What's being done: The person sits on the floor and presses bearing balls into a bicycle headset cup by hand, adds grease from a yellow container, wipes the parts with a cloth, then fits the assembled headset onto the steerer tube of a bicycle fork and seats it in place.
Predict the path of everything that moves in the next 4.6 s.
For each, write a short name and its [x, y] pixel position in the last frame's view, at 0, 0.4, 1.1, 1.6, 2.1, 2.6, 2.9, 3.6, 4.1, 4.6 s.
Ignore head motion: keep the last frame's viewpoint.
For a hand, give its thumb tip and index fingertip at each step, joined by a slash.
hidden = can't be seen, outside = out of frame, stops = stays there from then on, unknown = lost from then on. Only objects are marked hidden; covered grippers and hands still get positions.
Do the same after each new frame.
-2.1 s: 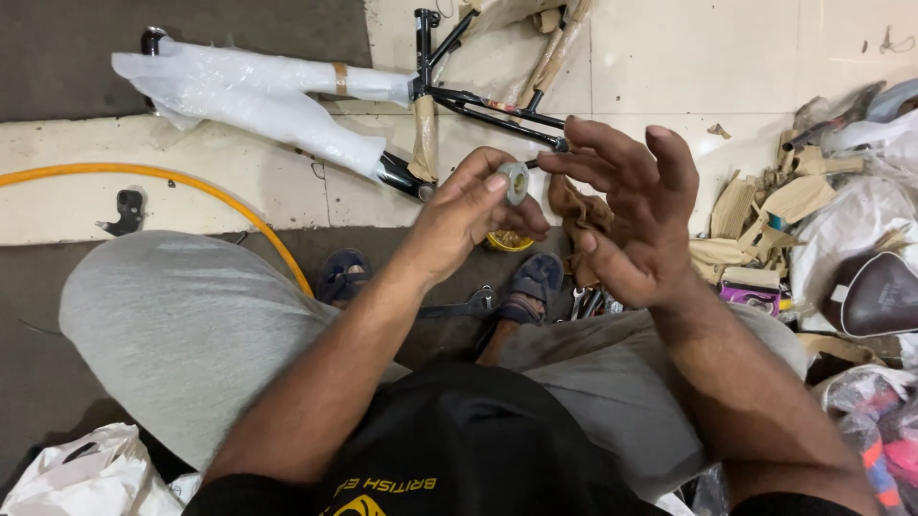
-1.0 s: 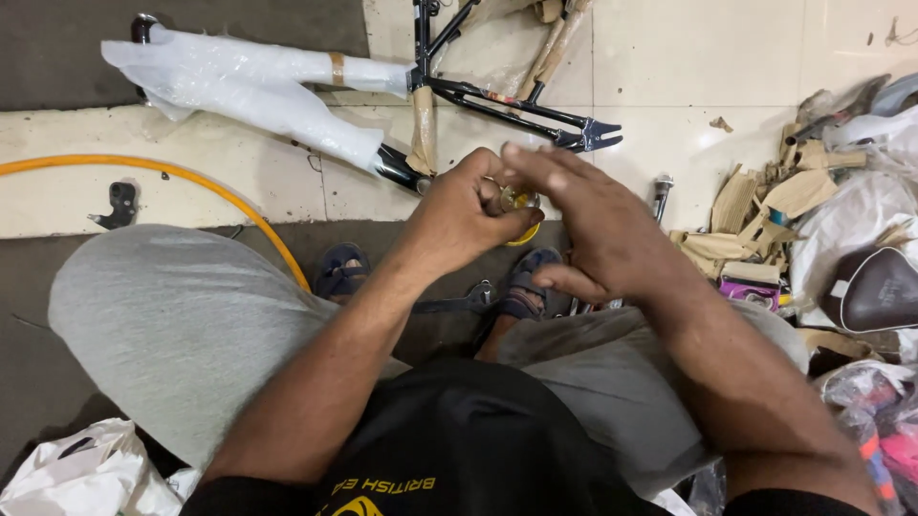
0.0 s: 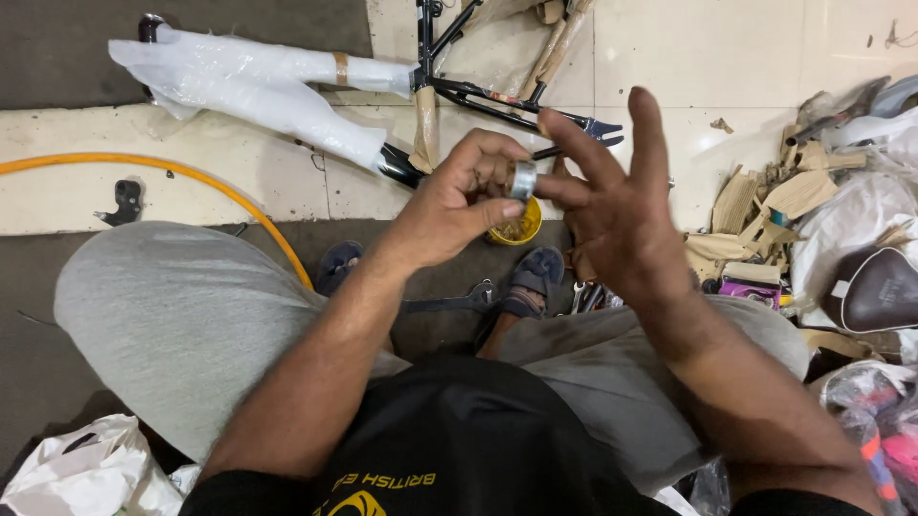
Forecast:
silver bearing cup: [522, 181] [529, 174] [526, 175] [527, 178] [516, 163] [513, 166] [522, 178] [517, 175] [517, 174] [500, 173]
left hand: [520, 197]/[521, 157] [529, 197]/[533, 155] [520, 189]/[515, 151] [535, 205]/[529, 160] [517, 193]/[506, 144] [512, 191]/[504, 145] [524, 206]/[526, 149] [524, 202]/[519, 149] [525, 200]/[521, 147] [520, 200]/[509, 146]
right hand: [632, 239]/[650, 97] [642, 238]/[663, 92] [621, 248]/[659, 89] [651, 233]/[661, 89] [711, 207]/[714, 67] [697, 214]/[671, 73] [718, 201]/[687, 71] [617, 265]/[649, 109] [707, 218]/[678, 80] [554, 316]/[616, 162]

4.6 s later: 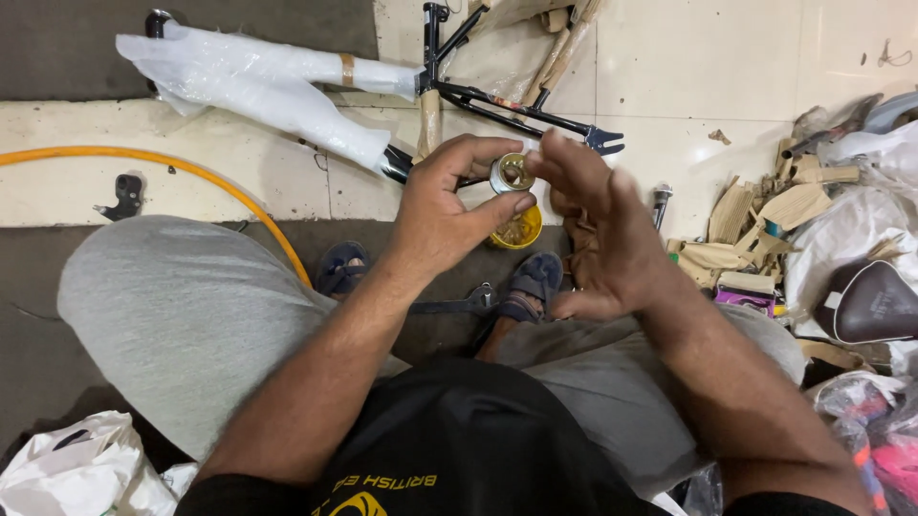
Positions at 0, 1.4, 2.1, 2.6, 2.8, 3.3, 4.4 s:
silver bearing cup: [512, 173] [430, 248] stops
silver bearing cup: hidden hidden [473, 158] [564, 188] [542, 177] [518, 198] [538, 245]
left hand: [527, 202]/[518, 147] [410, 252]/[409, 242] [465, 173]/[457, 146] [533, 191]/[544, 124] [514, 170]/[517, 112] [483, 143]/[517, 155] [519, 191]/[541, 205]
right hand: [560, 317]/[628, 166] [806, 157]/[828, 32] [749, 171]/[733, 64] [583, 279]/[675, 149] [573, 276]/[654, 164] [565, 294]/[613, 173] [573, 310]/[584, 237]

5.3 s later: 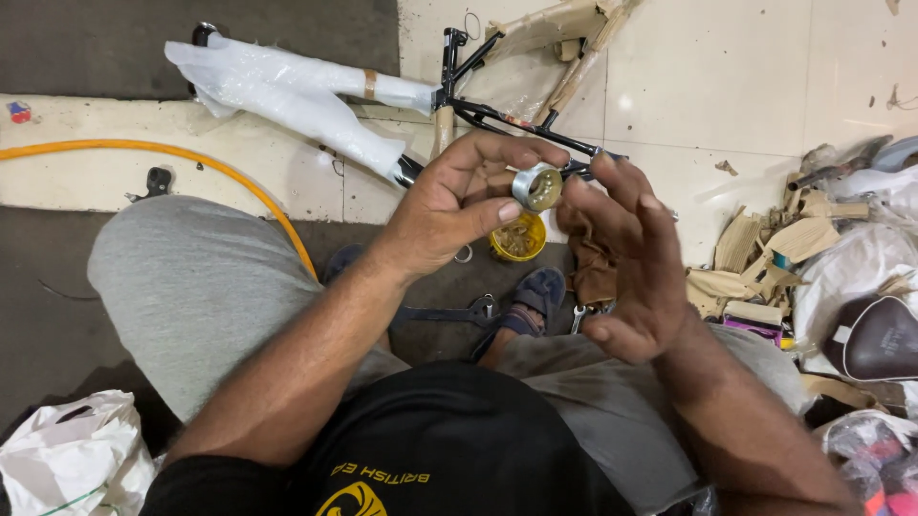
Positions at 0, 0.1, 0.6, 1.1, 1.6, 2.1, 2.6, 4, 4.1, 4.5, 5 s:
silver bearing cup: [538, 188] [539, 192] [530, 183] [533, 180] [468, 225] [425, 278] [414, 288] stops
brown cloth: [591, 258] [591, 258] [591, 258] [591, 258] [591, 258] [605, 253] [830, 255] [684, 144] [620, 160] [513, 173] [507, 181]
left hand: [518, 210]/[526, 169] [519, 212]/[526, 172] [516, 209]/[512, 173] [514, 201]/[518, 163] [474, 238]/[470, 213] [417, 275]/[416, 267] [504, 209]/[494, 190] [599, 295]/[614, 189] [589, 258]/[595, 143] [563, 157]/[559, 126] [551, 181]/[579, 119]
right hand: [585, 324]/[634, 193] [563, 322]/[626, 197] [558, 318]/[600, 218] [589, 298]/[614, 206] [897, 215]/[891, 190] [606, 289]/[614, 271] [858, 282]/[852, 253] [687, 119]/[660, 102] [700, 146]/[610, 108] [546, 275]/[554, 173] [528, 274]/[560, 186]

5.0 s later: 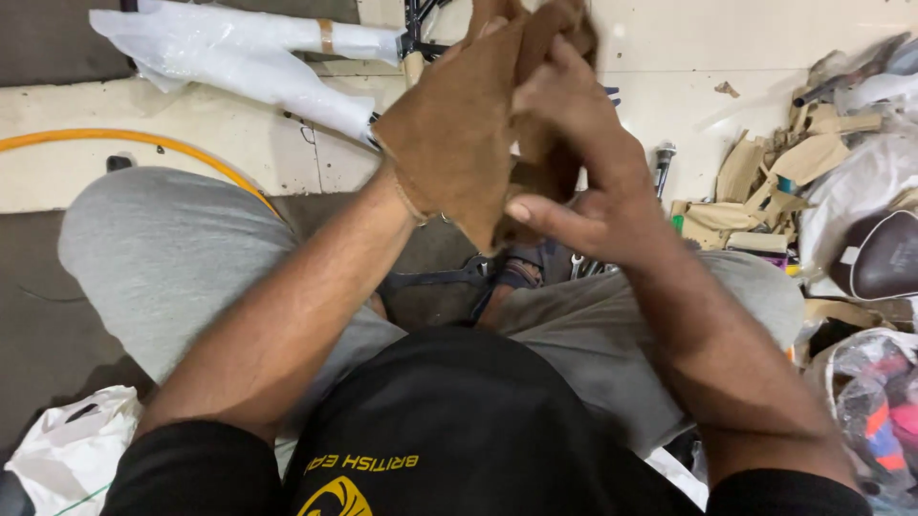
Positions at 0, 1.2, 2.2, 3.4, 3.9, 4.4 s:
brown cloth: [473, 122] [504, 107] [611, 171] [549, 211] stops
yellow grease container: [519, 197] [519, 197] [519, 197] [817, 247] outside [671, 416]
left hand: [518, 115]/[544, 44] [460, 80]/[490, 46] [533, 176]/[542, 111] unknown
right hand: [500, 215]/[522, 113] [771, 110]/[622, 35] [602, 89]/[602, 85] [795, 260]/[829, 256] outside [664, 406]/[725, 411]

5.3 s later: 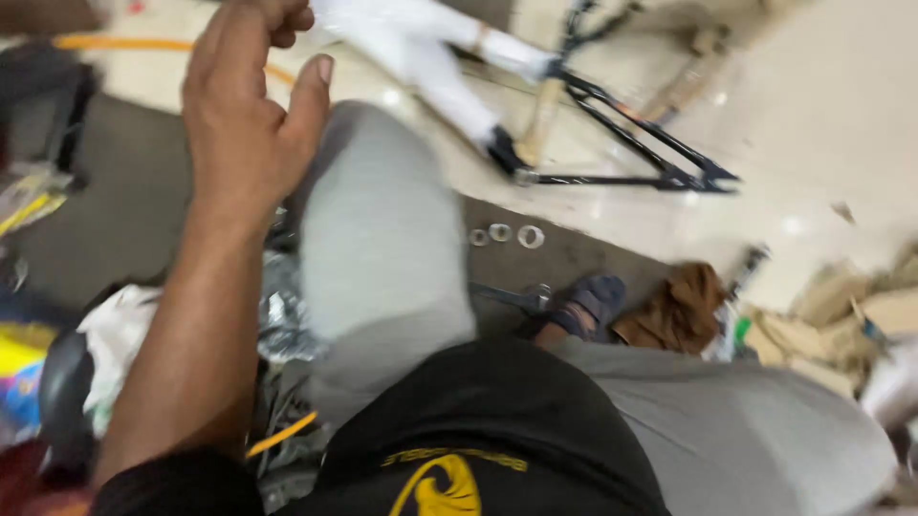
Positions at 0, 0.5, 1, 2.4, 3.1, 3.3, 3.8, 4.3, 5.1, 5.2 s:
black metal bracket with round hole: hidden [417, 138] [432, 150] outside outside outside outside outside outside outside
black bicycle frame with white wrapping: [552, 83] [552, 83] [552, 83] [552, 83] [552, 83] [552, 83] [747, 132] [849, 108] [843, 214] [859, 219]
clear plastic bag of parts: [287, 308] [392, 218] [413, 246] hidden hidden hidden hidden hidden hidden hidden
left hand: [323, 63]/[299, 10] [385, 171]/[372, 157] [422, 150]/[416, 130] outside outside outside outside outside outside outside

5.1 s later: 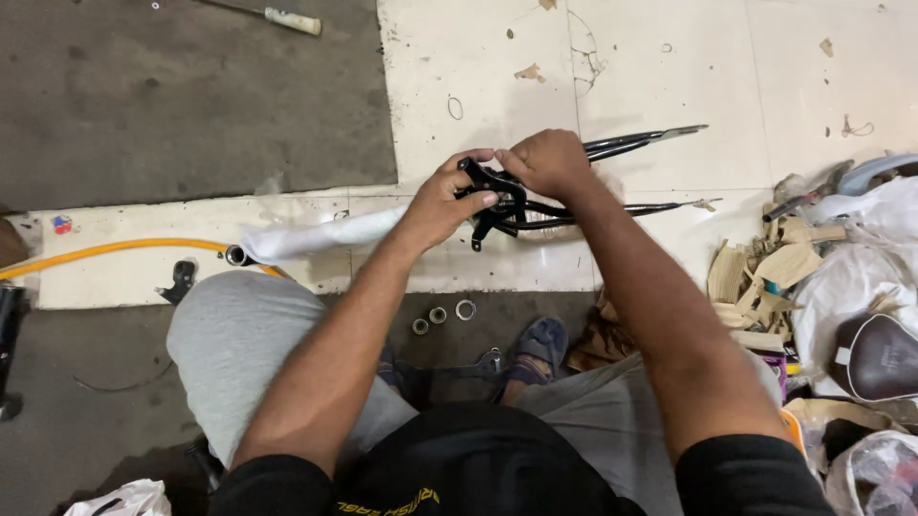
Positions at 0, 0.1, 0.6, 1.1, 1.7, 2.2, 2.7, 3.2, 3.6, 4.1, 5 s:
silver bearing cup: [438, 315] [438, 315] [438, 315] [438, 315] [438, 315] [438, 315] [453, 295] [469, 275] [486, 280] [491, 281] [506, 183]
black metal bracket with round hole: [495, 193] [493, 192] [481, 188] [476, 190] [468, 193] [464, 196] [467, 182] [468, 179] [475, 170] [480, 165] [491, 175]
black bicycle frame with white wrapping: [488, 218] [495, 214] [495, 197] [495, 209] [484, 209] [471, 216] [470, 202] [475, 211] [478, 214] [479, 209] [504, 201]
left hand: [494, 198]/[495, 194] [494, 199]/[498, 190] [483, 195]/[488, 180] [475, 192]/[486, 176] [468, 192]/[477, 178] [464, 189]/[460, 184] [467, 182]/[474, 166] [469, 179]/[478, 163] [472, 168]/[479, 154] [477, 162]/[484, 148] [491, 177]/[500, 165]
right hand: [502, 151]/[525, 169] [501, 147]/[525, 166] [494, 219]/[496, 212] [475, 203]/[471, 208] [485, 235]/[481, 234] [469, 325]/[470, 316] [439, 334]/[433, 327] [462, 279]/[461, 268] [488, 289]/[486, 261] [494, 281]/[493, 256] [499, 184]/[509, 187]

